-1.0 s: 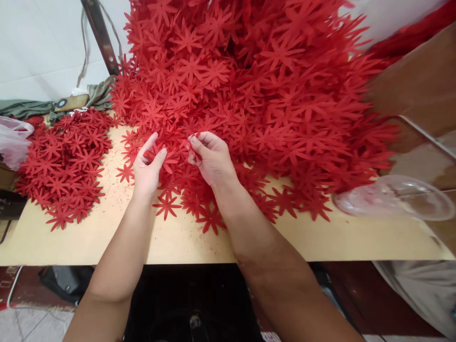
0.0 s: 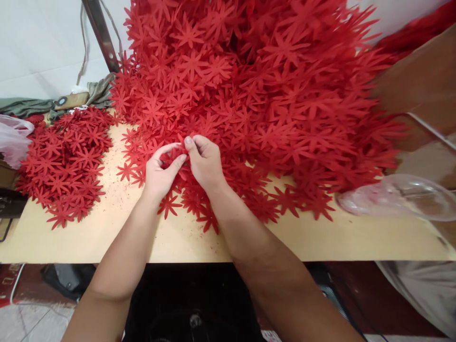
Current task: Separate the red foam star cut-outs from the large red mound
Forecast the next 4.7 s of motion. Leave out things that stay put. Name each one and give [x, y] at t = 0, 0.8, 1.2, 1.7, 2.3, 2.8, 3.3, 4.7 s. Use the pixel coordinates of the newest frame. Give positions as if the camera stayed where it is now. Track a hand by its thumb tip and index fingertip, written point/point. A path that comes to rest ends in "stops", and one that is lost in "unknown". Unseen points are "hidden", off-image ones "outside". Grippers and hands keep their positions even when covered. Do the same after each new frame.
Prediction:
stack of red foam star cut-outs: [181, 154] [177, 153] [200, 138] [172, 147] [171, 152] [183, 147] [189, 144] [193, 141]
left hand: [184, 154]/[177, 145] [174, 148]/[166, 150] [164, 143]/[158, 146] [180, 152]/[171, 142] [181, 153]/[170, 145] [170, 147]/[163, 146] [179, 155]/[175, 162] [167, 155]/[167, 147]
right hand: [187, 135]/[194, 155] [189, 134]/[195, 154] [205, 126]/[201, 136] [172, 147]/[172, 149] [175, 149]/[174, 148] [181, 140]/[189, 146] [190, 133]/[195, 152] [197, 127]/[200, 141]

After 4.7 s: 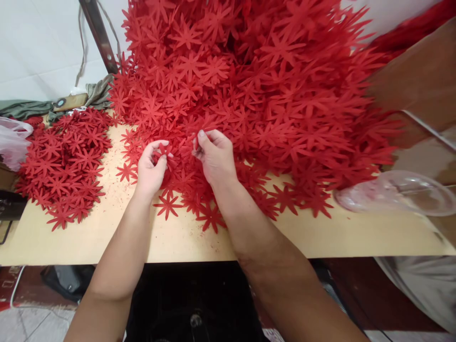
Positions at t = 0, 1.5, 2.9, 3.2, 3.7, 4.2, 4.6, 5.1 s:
stack of red foam star cut-outs: [192, 141] [181, 143] [172, 156] [183, 144] [180, 152] [183, 144] [196, 138] [190, 144]
left hand: [167, 154]/[167, 147] [183, 153]/[177, 152] [172, 146]/[173, 144] [167, 145]/[164, 144] [187, 157]/[182, 152] [181, 154]/[176, 159] [179, 152]/[177, 155] [178, 156]/[177, 161]
right hand: [197, 126]/[200, 140] [180, 138]/[181, 156] [168, 152]/[168, 151] [185, 137]/[185, 140] [180, 139]/[190, 156] [180, 140]/[185, 150] [197, 128]/[201, 138] [202, 126]/[201, 139]

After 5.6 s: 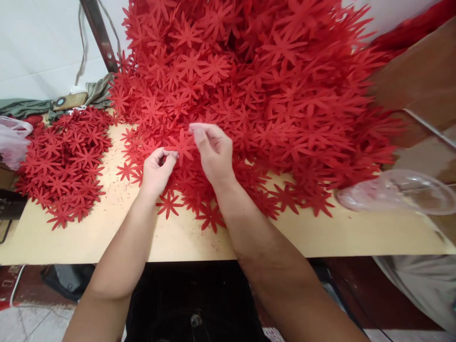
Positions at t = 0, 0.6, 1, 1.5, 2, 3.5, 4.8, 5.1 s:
stack of red foam star cut-outs: [183, 146] [188, 141] [176, 147] [166, 153] [179, 146] [170, 147] [168, 149] [180, 148]
left hand: [179, 152]/[174, 159] [170, 148]/[173, 144] [170, 147]/[164, 157] [152, 145]/[162, 142] [169, 146]/[170, 137] [167, 150]/[165, 148] [161, 144]/[157, 149] [148, 143]/[146, 148]
right hand: [193, 131]/[189, 132] [194, 128]/[203, 152] [185, 135]/[195, 155] [162, 159]/[167, 147] [182, 137]/[186, 148] [175, 148]/[171, 144] [175, 148]/[179, 151] [182, 136]/[196, 152]

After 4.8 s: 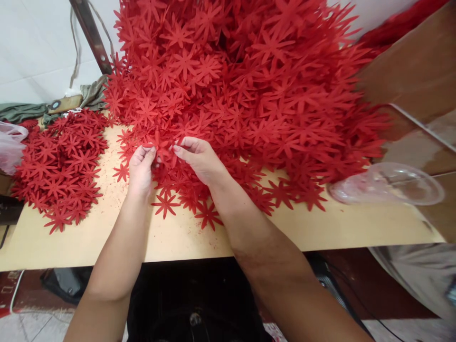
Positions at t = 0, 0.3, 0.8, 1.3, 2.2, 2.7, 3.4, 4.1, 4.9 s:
stack of red foam star cut-outs: [163, 149] [175, 148] [179, 146] [170, 154] [163, 147] [179, 150] [173, 149] [174, 154] [165, 149]
left hand: [156, 145]/[152, 150] [144, 144]/[142, 149] [160, 157]/[160, 153] [166, 147]/[166, 155] [155, 145]/[150, 151] [178, 155]/[176, 149] [162, 146]/[156, 139] [173, 150]/[170, 154] [155, 145]/[150, 152]
right hand: [169, 148]/[174, 151] [176, 137]/[190, 152] [180, 134]/[191, 150] [166, 142]/[182, 158] [173, 137]/[187, 154] [172, 138]/[180, 155] [174, 138]/[188, 152] [174, 140]/[184, 159] [172, 147]/[177, 154]

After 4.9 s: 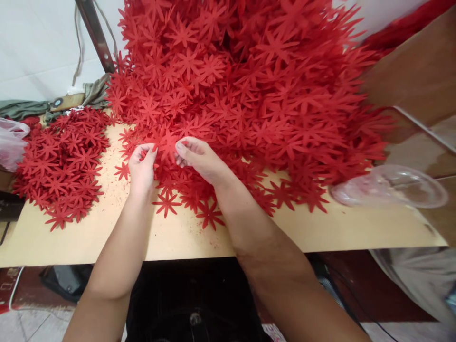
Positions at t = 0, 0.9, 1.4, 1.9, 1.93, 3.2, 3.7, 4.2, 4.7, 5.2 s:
stack of red foam star cut-outs: [167, 147] [161, 156] [167, 153] [173, 149] [173, 148] [159, 145] [169, 146] [172, 146] [173, 147] [160, 150]
right hand: [175, 145]/[179, 153] [150, 167]/[158, 151] [166, 160]/[165, 149] [174, 147]/[178, 146] [175, 146]/[179, 146] [165, 153]/[167, 131] [173, 143]/[173, 160] [174, 142]/[177, 157] [175, 138]/[192, 157] [163, 158]/[160, 161]

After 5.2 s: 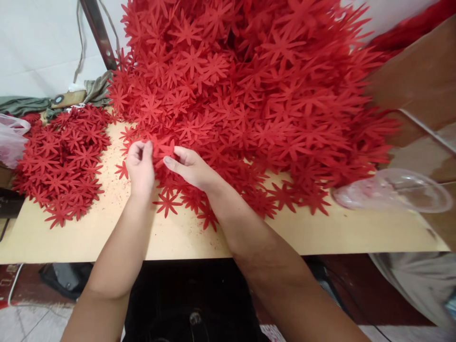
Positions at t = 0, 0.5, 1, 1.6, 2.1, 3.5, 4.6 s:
stack of red foam star cut-outs: [162, 149] [167, 150] [169, 152] [168, 157] [168, 158] [162, 145] [177, 147]
left hand: [148, 140]/[148, 150] [151, 141]/[146, 134] [169, 146]/[168, 145] [171, 148]/[173, 150] [169, 147]/[168, 151] [158, 140]/[157, 134] [182, 154]/[177, 149]
right hand: [164, 157]/[161, 160] [172, 144]/[177, 153] [172, 144]/[176, 162] [167, 157]/[171, 169] [162, 165]/[166, 167] [170, 143]/[175, 154] [179, 137]/[183, 153]

